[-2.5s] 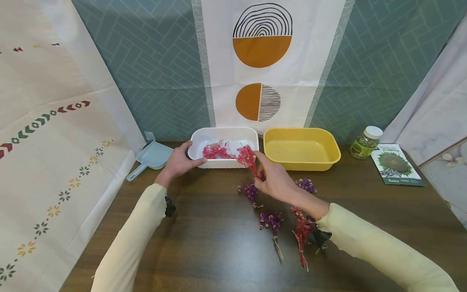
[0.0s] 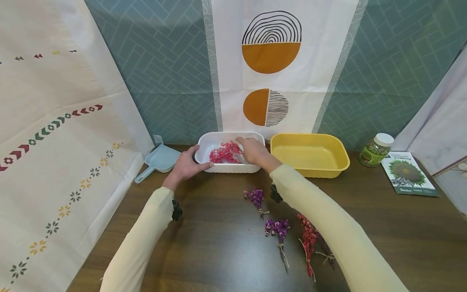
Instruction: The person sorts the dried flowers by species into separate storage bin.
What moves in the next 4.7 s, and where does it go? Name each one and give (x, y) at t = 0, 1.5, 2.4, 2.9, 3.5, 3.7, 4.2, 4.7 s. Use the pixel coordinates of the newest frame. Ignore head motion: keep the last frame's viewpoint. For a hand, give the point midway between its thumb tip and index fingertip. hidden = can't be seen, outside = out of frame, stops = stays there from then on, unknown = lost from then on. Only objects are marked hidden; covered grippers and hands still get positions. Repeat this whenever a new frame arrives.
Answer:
right hand: (237, 145) (283, 167) (308, 209) (309, 235) (306, 242) stops

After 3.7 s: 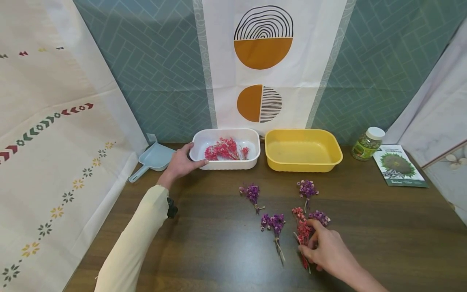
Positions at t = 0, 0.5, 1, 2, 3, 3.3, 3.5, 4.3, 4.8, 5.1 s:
red dried flower bunch: (303, 230) (302, 230) (301, 231) (301, 229) (296, 207) (291, 194) (284, 186) (265, 165) (252, 154) (244, 150)
right hand: (300, 236) (300, 237) (299, 239) (301, 238) (296, 216) (290, 202) (286, 194) (268, 170) (256, 160) (247, 154)

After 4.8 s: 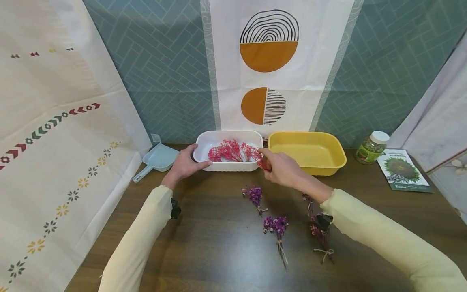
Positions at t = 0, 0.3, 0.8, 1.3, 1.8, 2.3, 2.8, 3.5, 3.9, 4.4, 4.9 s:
red dried flower bunch: (256, 156) (248, 151) (239, 148) (231, 149) (224, 150) (223, 152) (229, 152) stops
right hand: (259, 162) (251, 156) (242, 151) (234, 149) (225, 151) (224, 151) (234, 147) (272, 147) (290, 151) (306, 150) (336, 148)

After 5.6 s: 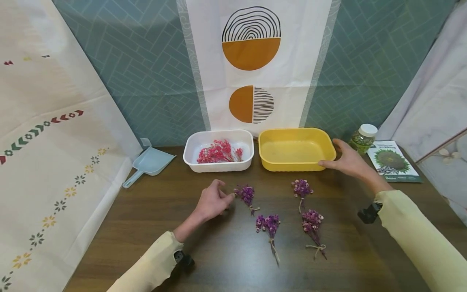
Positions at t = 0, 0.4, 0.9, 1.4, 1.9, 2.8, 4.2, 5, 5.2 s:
purple dried flower bunch: (247, 195) (247, 195) (247, 194) (248, 194) (250, 194) (253, 188) (274, 154) (279, 142) (282, 141)
left hand: (228, 191) (234, 191) (245, 193) (247, 193) (245, 194) (249, 187) (271, 154) (276, 142) (278, 141)

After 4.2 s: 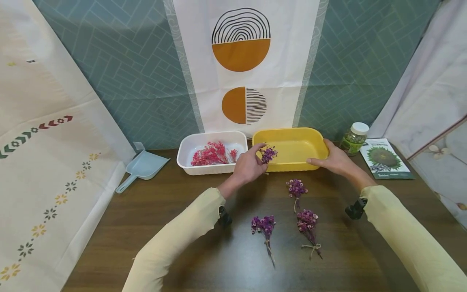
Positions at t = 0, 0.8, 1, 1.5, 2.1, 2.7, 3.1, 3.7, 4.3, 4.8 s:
purple dried flower bunch: (268, 155) (273, 142) (276, 141) (278, 142) (275, 146) (271, 152) stops
left hand: (265, 155) (269, 142) (272, 141) (272, 142) (273, 142) (286, 162) (291, 182) (296, 186) stops

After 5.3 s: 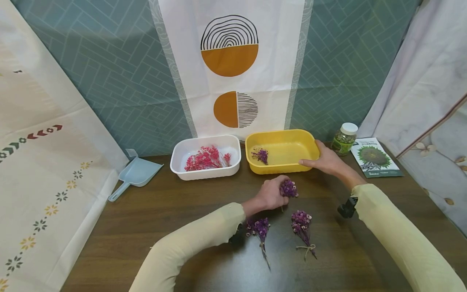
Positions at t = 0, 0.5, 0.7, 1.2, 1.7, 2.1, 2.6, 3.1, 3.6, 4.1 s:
purple dried flower bunch: (288, 189) (287, 182) (286, 178) (283, 162) (284, 146) (283, 140) (283, 142) (282, 144) (279, 152) (279, 152)
left hand: (286, 189) (285, 183) (284, 178) (282, 163) (283, 147) (281, 141) (281, 142) (278, 145) stops

